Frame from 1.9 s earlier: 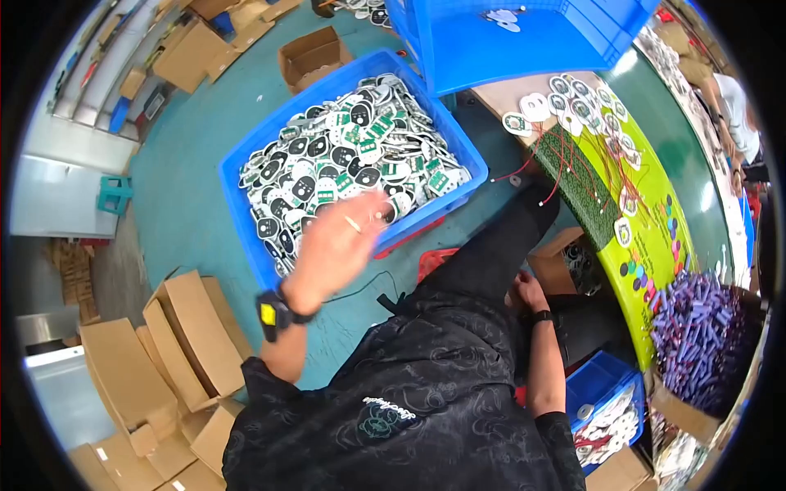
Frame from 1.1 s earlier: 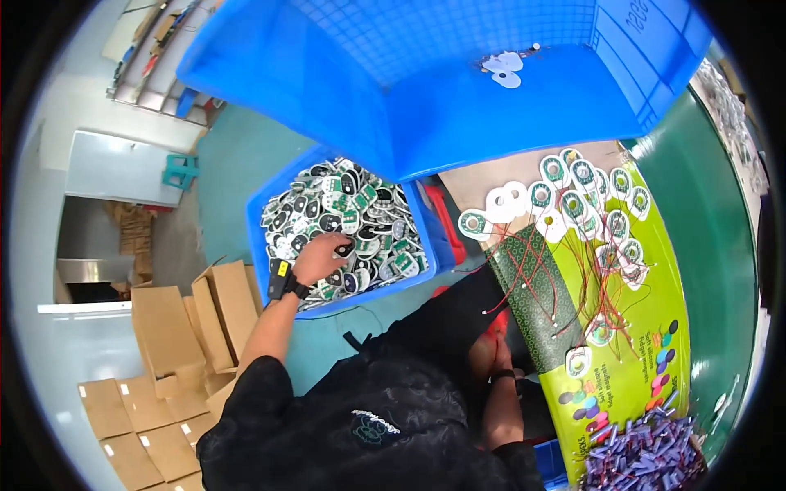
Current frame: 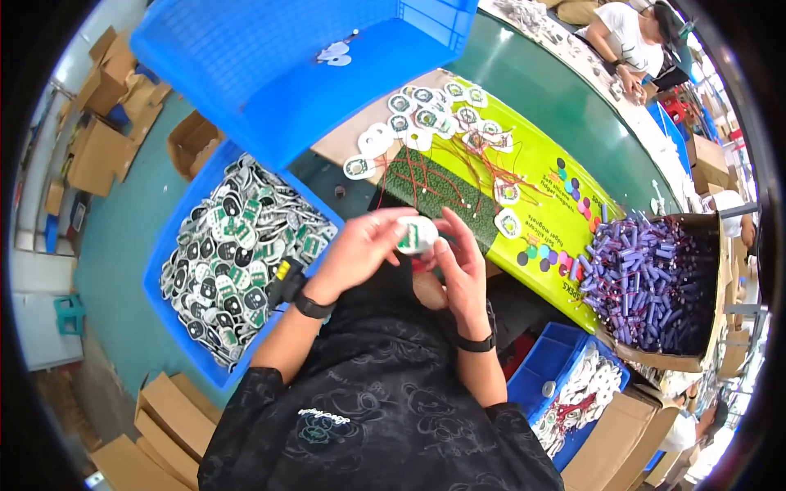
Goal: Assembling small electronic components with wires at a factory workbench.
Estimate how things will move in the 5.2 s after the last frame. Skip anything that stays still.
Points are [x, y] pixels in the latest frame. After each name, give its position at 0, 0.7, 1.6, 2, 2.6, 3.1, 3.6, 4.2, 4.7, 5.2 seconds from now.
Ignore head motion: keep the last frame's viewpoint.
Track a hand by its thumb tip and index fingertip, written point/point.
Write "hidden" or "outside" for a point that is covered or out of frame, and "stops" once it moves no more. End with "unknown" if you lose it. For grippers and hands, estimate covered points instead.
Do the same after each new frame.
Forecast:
white oval plate with green circuit board: [416, 234] [455, 209] [379, 233] [313, 239] [339, 217] [451, 199] [485, 203] [470, 133] [456, 125] [486, 215]
white LED ring module with red wire: [507, 223] [507, 223] [507, 223] [507, 223] [507, 223] [507, 223] [545, 234] [562, 251] [576, 266] hidden
white LED ring module with red wire: [506, 191] [506, 191] [506, 191] [506, 191] [506, 191] [506, 191] [506, 191] [506, 191] [549, 201] [525, 180]
left hand: [404, 224]/[414, 215] [454, 208]/[457, 196] [371, 237]/[371, 216] [303, 242]/[306, 227] [329, 220]/[331, 201] [454, 197]/[455, 184] [493, 206]/[496, 196] [478, 132]/[471, 121] [470, 131]/[467, 116] [504, 221]/[501, 213]
right hand: [439, 243]/[443, 215] [460, 219]/[461, 212] [386, 242]/[386, 234] [324, 245]/[322, 237] [340, 223]/[340, 208] [525, 252]/[530, 237] [533, 249]/[550, 233] [517, 244]/[522, 241] [572, 236]/[565, 235] [544, 272]/[541, 266]

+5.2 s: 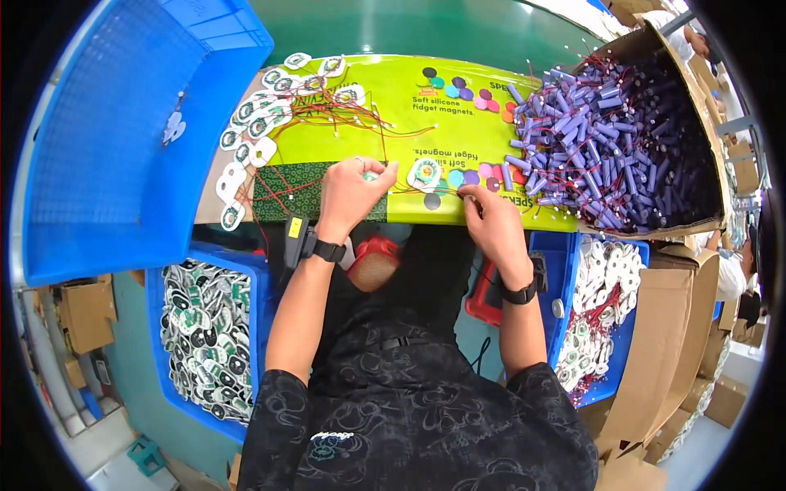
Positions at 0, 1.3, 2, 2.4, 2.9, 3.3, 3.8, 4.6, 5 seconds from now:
white oval plate with green circuit board: [371, 179] [376, 185] [385, 192] [390, 161] [389, 150] [396, 157] [392, 158] [391, 158] [384, 158]
left hand: [391, 174]/[387, 166] [395, 160]/[396, 168] [400, 167]/[407, 168] [390, 159]/[397, 142] [385, 153]/[380, 130] [386, 158]/[380, 134] [382, 157]/[388, 138] [385, 157]/[390, 140] [386, 163]/[388, 145]
right hand: [470, 199]/[466, 193] [406, 181]/[413, 174] [413, 177]/[414, 168] [425, 171]/[427, 169] [412, 177]/[413, 168] [419, 159]/[419, 153] [405, 159]/[406, 151] [402, 157]/[402, 152] [398, 154]/[394, 152]

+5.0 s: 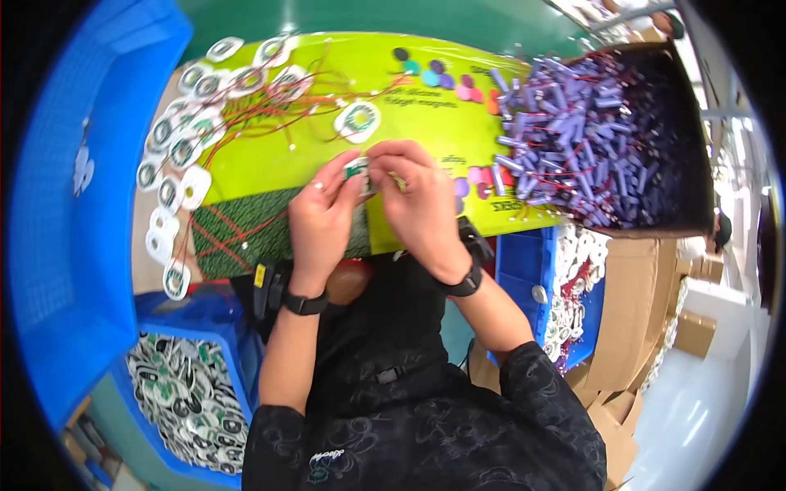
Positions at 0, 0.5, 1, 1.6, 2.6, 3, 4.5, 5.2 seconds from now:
white oval plate with green circuit board: [359, 173] [374, 179] [368, 174] [367, 174] [368, 169] [366, 168] [534, 72] outside
white LED ring module with red wire: hidden hidden hidden hidden hidden hidden [537, 322] outside
purple battery with wire lead: hidden hidden [433, 153] [428, 182] hidden hidden [458, 131] outside
left hand: [359, 178]/[358, 152] [364, 179]/[361, 151] [357, 174]/[356, 147] [356, 180]/[365, 166] [356, 172]/[353, 140] [355, 173]/[352, 146] [506, 56]/[501, 31] outside
right hand: [378, 169]/[374, 166] [476, 81]/[493, 77] [453, 160]/[451, 149] [410, 151]/[405, 139] [390, 184]/[389, 173] [384, 186]/[380, 175] [472, 176]/[486, 154] [416, 199]/[420, 185]

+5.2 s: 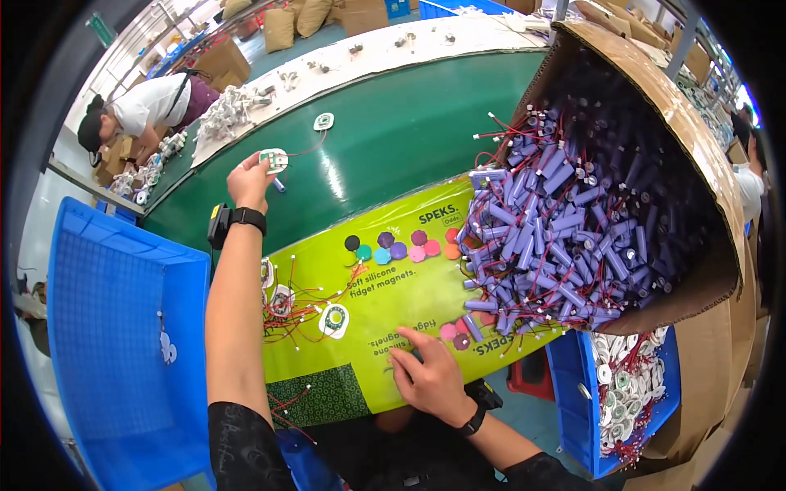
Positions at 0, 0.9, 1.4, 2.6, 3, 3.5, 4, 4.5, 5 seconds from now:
white oval plate with green circuit board: [273, 161] [237, 263] stops
white LED ring module with red wire: [323, 122] [279, 195] stops
white oval plate with green circuit board: hidden hidden [266, 470] [281, 449] [324, 441] [283, 450] [304, 387] stops
white LED ring module with red wire: [232, 406] [232, 406] [232, 406] [232, 406] [232, 406] [252, 410] [247, 428] [320, 393] hidden
left hand: [270, 156]/[264, 152] [166, 359]/[163, 354] [269, 476]/[263, 475] [279, 463]/[268, 439] [330, 445]/[322, 424] [286, 448]/[273, 433] [310, 390]/[302, 373] [291, 381]/[293, 368] [293, 380]/[301, 371]
right hand: [399, 363]/[397, 352] [414, 348]/[410, 341] [419, 343]/[413, 334] [296, 456]/[291, 440] [316, 387]/[304, 380] [332, 349]/[330, 345] [306, 333]/[290, 335] [317, 371]/[312, 360] [304, 379]/[299, 372]

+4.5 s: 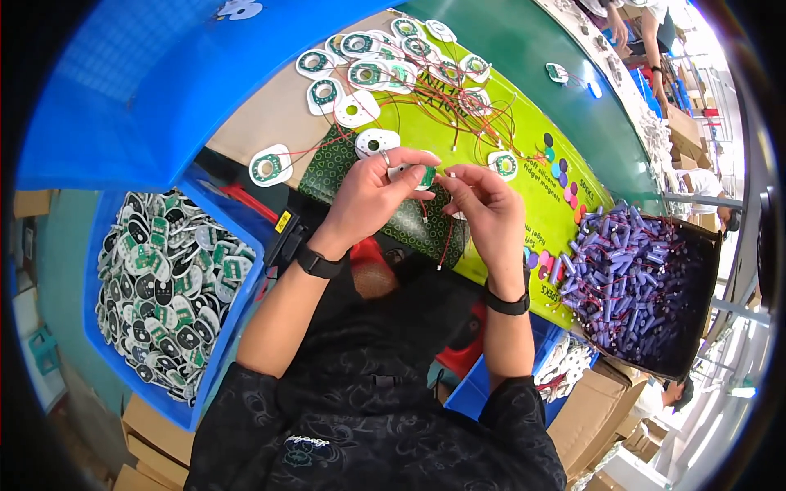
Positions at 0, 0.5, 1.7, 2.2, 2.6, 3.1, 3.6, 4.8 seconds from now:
white oval plate with green circuit board: [414, 177] [413, 184] [418, 165] [408, 165] [417, 163] [415, 153] [469, 152] [424, 171]
left hand: [424, 170]/[436, 161] [431, 172]/[435, 171] [414, 163]/[422, 142] [418, 175]/[410, 137] [429, 170]/[415, 141] [431, 162]/[422, 131] [467, 160]/[472, 132] [420, 169]/[427, 152]
right hand: [449, 186]/[448, 172] [448, 183]/[451, 172] [454, 174]/[451, 167] [447, 168]/[447, 159] [463, 177]/[459, 175] [469, 176]/[465, 171] [527, 196]/[520, 186] [438, 170]/[439, 162]

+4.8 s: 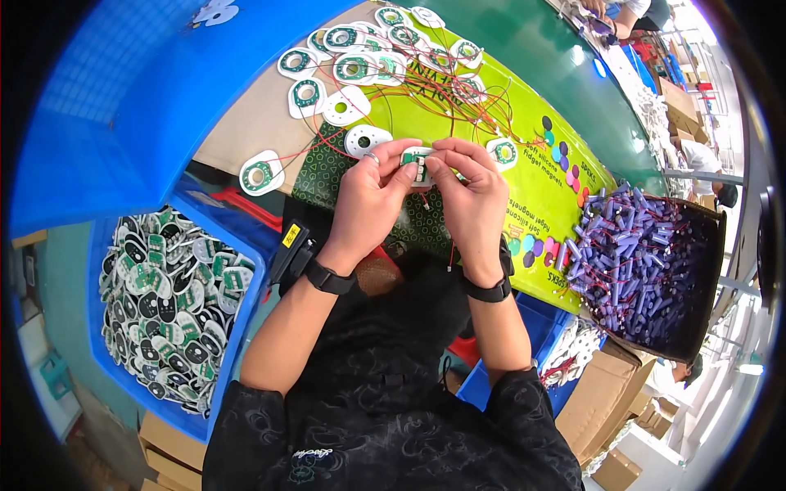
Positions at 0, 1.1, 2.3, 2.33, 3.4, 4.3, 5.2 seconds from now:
white oval plate with green circuit board: [419, 166] [400, 166] [418, 170] [419, 172] [410, 187] [424, 166] [410, 157]
left hand: [414, 164]/[420, 146] [389, 162]/[392, 138] [404, 164]/[409, 139] [404, 165]/[410, 141] [431, 181]/[439, 175] [419, 169]/[426, 142] [405, 162]/[408, 134]
right hand: [433, 164]/[434, 156] [522, 234]/[531, 225] [511, 170]/[523, 170] [512, 169]/[521, 168] [450, 188]/[453, 179] [444, 184]/[441, 173] [425, 176]/[424, 169]

